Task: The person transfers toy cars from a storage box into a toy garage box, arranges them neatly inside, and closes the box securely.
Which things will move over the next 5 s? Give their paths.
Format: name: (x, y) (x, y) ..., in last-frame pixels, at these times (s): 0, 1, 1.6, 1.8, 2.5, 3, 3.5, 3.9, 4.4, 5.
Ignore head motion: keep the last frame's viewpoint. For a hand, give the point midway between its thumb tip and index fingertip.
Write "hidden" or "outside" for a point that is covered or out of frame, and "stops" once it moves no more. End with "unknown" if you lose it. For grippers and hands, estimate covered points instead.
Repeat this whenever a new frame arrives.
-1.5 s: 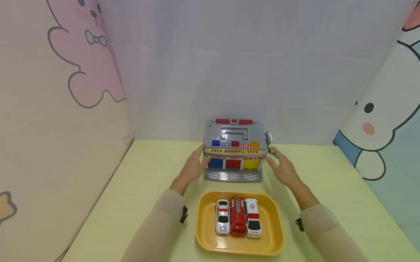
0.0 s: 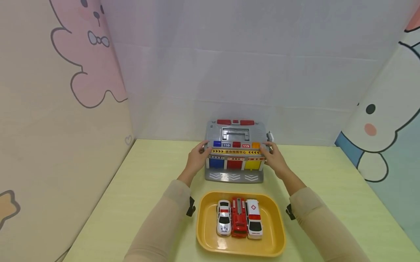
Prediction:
right hand: (262, 144) (260, 146) (261, 146) (261, 146) (261, 146) (263, 150) (264, 158) (263, 168) (265, 178) (263, 192)

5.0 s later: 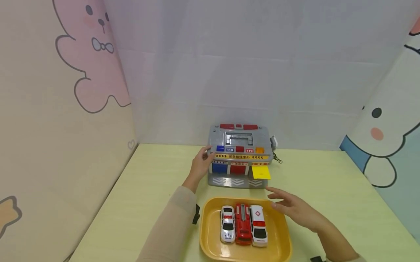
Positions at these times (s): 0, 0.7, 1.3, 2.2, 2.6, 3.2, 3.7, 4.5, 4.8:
white toy ambulance: (259, 225) (259, 225) (259, 225) (258, 228) (258, 226) (260, 223) (261, 221) (271, 217) (277, 212)
right hand: (267, 197) (260, 212) (256, 218) (254, 222) (255, 221) (256, 216) (259, 213) (270, 208) (278, 202)

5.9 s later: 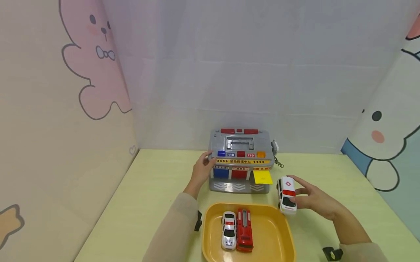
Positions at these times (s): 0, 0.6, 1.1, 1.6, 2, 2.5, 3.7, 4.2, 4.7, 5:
white toy ambulance: (287, 194) (282, 191) (272, 193) (265, 194) (262, 192) (260, 191) (259, 188) (258, 185) hidden hidden
right hand: (288, 186) (283, 184) (272, 185) (267, 185) (264, 184) (262, 182) (265, 182) (264, 184) stops

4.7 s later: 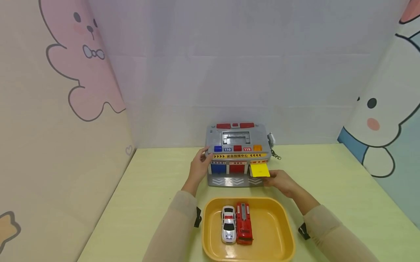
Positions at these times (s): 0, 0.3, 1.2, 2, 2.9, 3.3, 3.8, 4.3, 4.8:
right hand: (260, 180) (262, 178) (268, 161) (263, 157) (258, 156) stops

